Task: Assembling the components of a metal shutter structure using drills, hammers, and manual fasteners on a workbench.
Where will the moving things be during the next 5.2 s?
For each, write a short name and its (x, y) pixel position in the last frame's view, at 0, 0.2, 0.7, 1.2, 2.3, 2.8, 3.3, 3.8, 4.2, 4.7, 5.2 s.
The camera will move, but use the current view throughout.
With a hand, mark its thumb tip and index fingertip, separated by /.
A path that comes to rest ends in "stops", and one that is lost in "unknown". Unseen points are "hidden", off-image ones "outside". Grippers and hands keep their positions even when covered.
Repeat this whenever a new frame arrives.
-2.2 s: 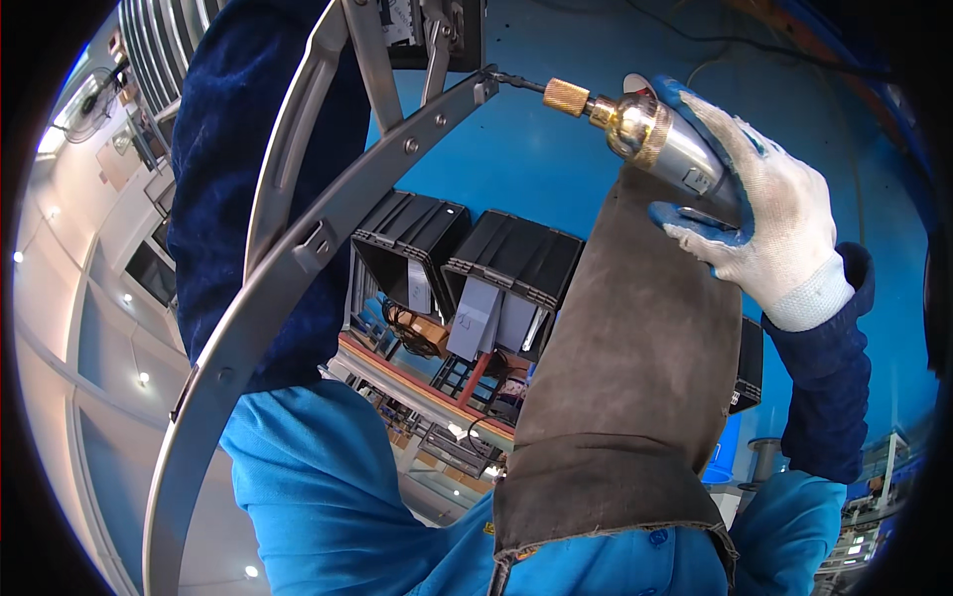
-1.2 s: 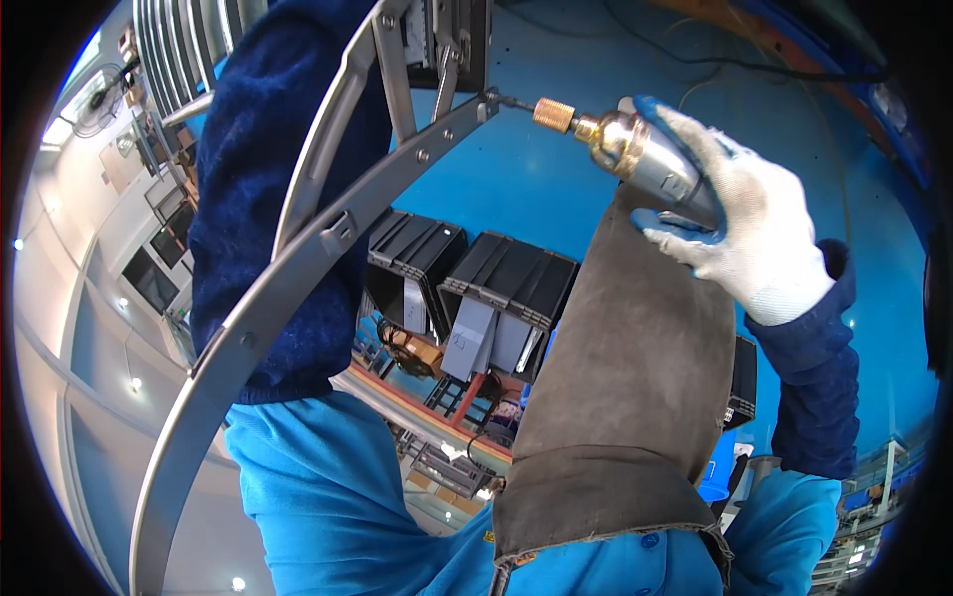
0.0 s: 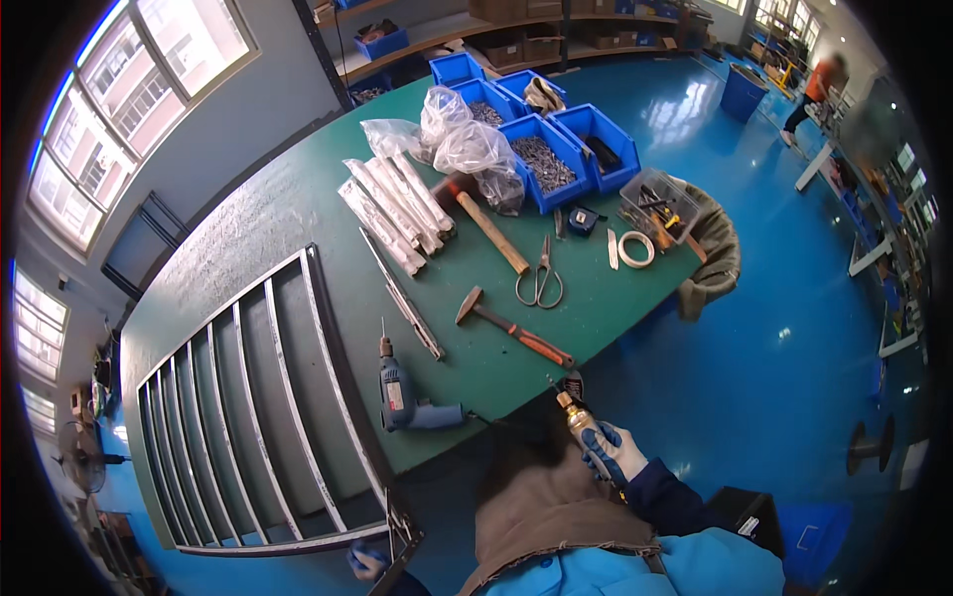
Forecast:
silver and brass pneumatic screwdriver: (587, 431) (595, 344) (591, 300) (584, 312) (588, 327) (587, 328) (596, 324) (601, 292) (583, 349) (539, 327) (535, 323)
crumpled beige cloth: (543, 97) (543, 97) (543, 97) (548, 117) hidden (495, 104) (495, 104) (495, 104) hidden hidden hidden
handful of silver screws: hidden hidden hidden hidden hidden hidden (534, 96) (444, 251) (487, 407) hidden hidden
left hand: (359, 545)/(356, 539) (447, 544)/(449, 537) (543, 175)/(538, 160) (540, 122)/(537, 109) (528, 103)/(519, 97) (527, 121)/(527, 116) (531, 86)/(533, 92) (437, 242)/(435, 249) (470, 394)/(478, 396) (478, 355)/(469, 352) (475, 343)/(464, 332)
right hand: (593, 428)/(588, 437) (594, 338)/(593, 353) (595, 299)/(588, 305) (597, 307)/(583, 317) (601, 324)/(585, 329) (600, 325)/(580, 332) (606, 321)/(586, 329) (606, 282)/(593, 297) (578, 346)/(572, 356) (542, 339)/(542, 339) (536, 330)/(537, 328)

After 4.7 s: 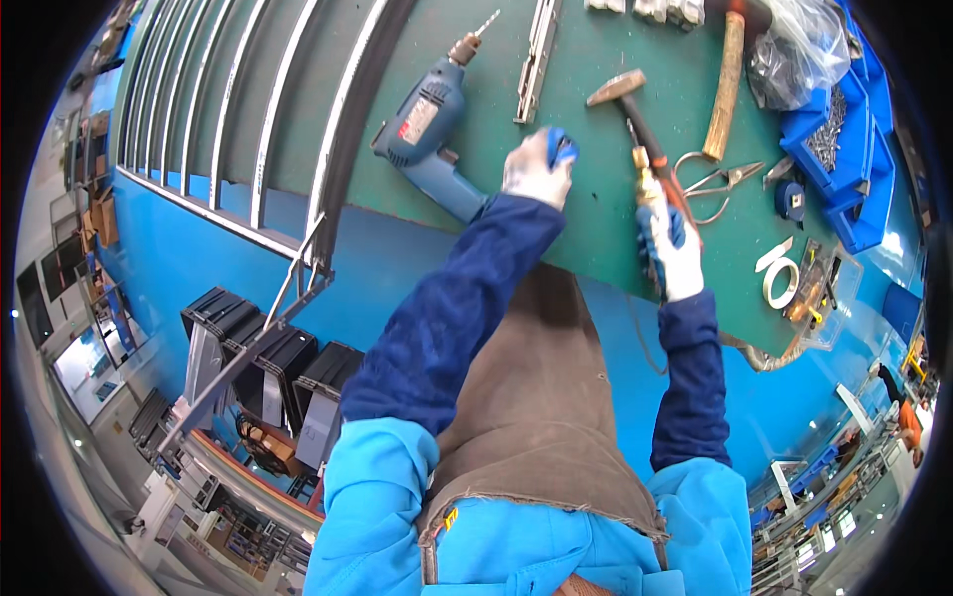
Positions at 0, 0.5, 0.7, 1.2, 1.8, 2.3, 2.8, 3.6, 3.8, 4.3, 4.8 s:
silver and brass pneumatic screwdriver: (652, 206) (655, 200) (656, 196) (622, 274) (512, 311) (495, 319) (442, 347) (391, 289) (392, 286) stops
metal shutter frame with bars and hinge arm: (231, 104) (231, 104) (231, 104) (231, 104) (231, 104) (231, 104) (231, 104) (235, 142) (237, 142) (243, 157) (244, 162)
single silver screw: hidden hidden hidden hidden (442, 262) (423, 287) (388, 298) (321, 242) stops
left hand: (565, 153)/(559, 140) (578, 141)/(581, 118) (575, 144)/(580, 118) (538, 158)/(555, 135) (441, 267)/(438, 240) (415, 297)/(414, 271) (397, 322)/(385, 281) (334, 177)/(327, 133) (332, 174)/(330, 134) (335, 178)/(332, 138) (335, 179)/(333, 144)
right hand: (641, 221)/(640, 217) (649, 210)/(649, 202) (654, 215)/(654, 197) (606, 294)/(627, 257) (505, 355)/(520, 288) (500, 356)/(501, 292) (436, 377)/(450, 331) (400, 329)/(403, 269) (400, 330)/(402, 265) (405, 322)/(410, 257) (409, 324)/(404, 256)

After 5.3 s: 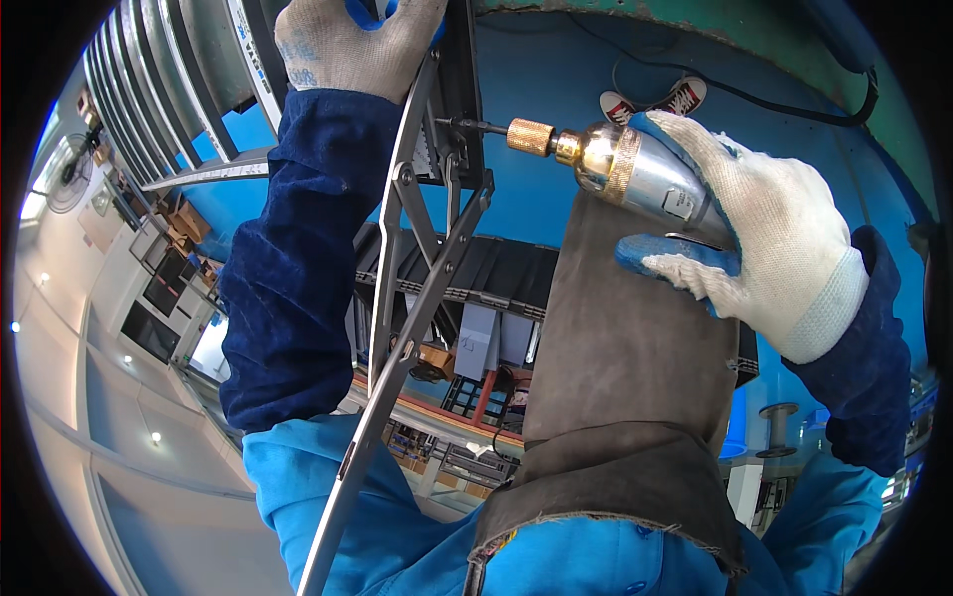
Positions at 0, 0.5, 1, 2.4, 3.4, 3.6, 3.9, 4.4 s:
silver and brass pneumatic screwdriver: (640, 174) (638, 177) (630, 170) (640, 167) (628, 157) (625, 156) (621, 154) (632, 151)
metal shutter frame with bars and hinge arm: (216, 72) (210, 80) (242, 93) (248, 78) (247, 91) stops
single silver screw: (445, 121) (441, 123) (432, 120) (435, 113) (437, 110) stops
left hand: outside outside (429, 180)/(364, 122) (392, 142)/(367, 112) (404, 141)/(373, 112) (405, 138)/(374, 111) (395, 137)/(375, 113) (378, 132)/(373, 116)
right hand: (668, 266)/(654, 118) (674, 267)/(657, 123) (661, 261)/(647, 121) (651, 248)/(661, 113) (667, 235)/(651, 104) (663, 234)/(645, 100) (657, 236)/(645, 103) (677, 230)/(656, 97)

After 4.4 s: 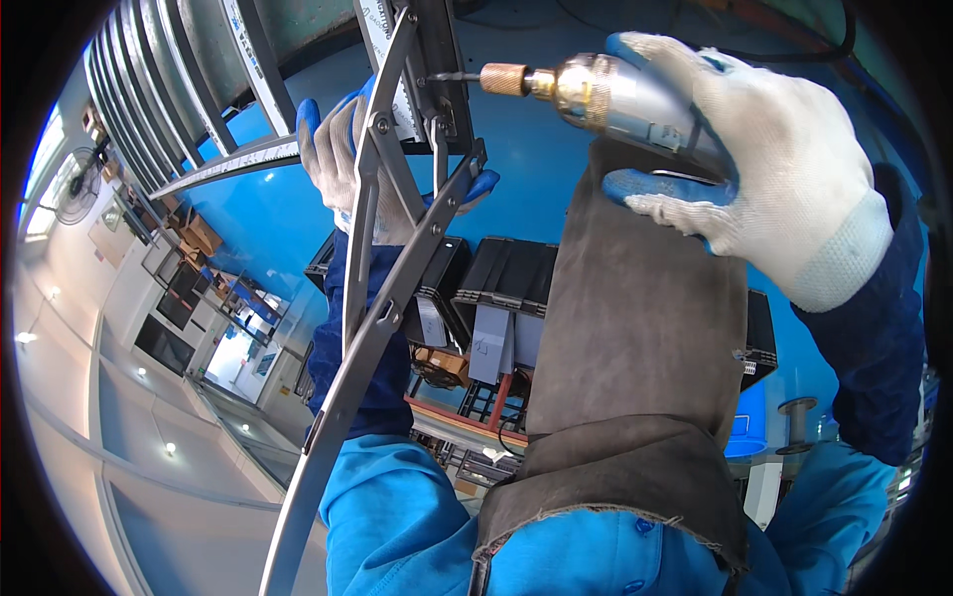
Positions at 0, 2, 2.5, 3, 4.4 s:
metal shutter frame with bars and hinge arm: (238, 72) (198, 37) (191, 68) (170, 14) (211, 146)
left hand: (367, 110)/(362, 95) (297, 47)/(262, 8) (304, 24)/outside (268, 50)/(215, 48) (277, 90)/(243, 71)

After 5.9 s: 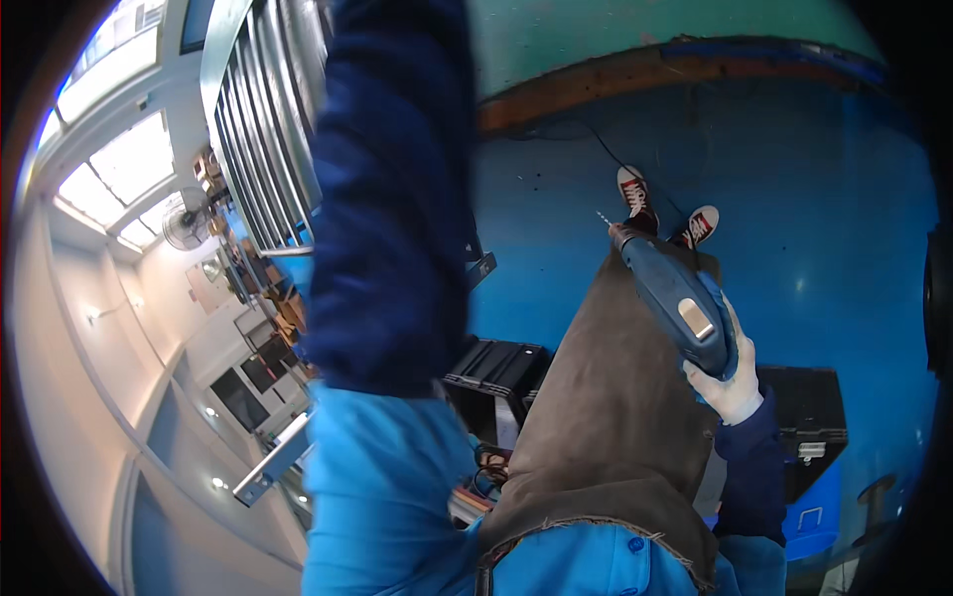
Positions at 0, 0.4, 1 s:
blue electric drill: (675, 298) (636, 306) (578, 261)
metal shutter frame with bars and hinge arm: (276, 127) (299, 67) (314, 85)
left hand: outside outside (392, 1)/outside
right hand: (692, 367)/(707, 284) (703, 307)/(652, 275) (630, 223)/(582, 204)

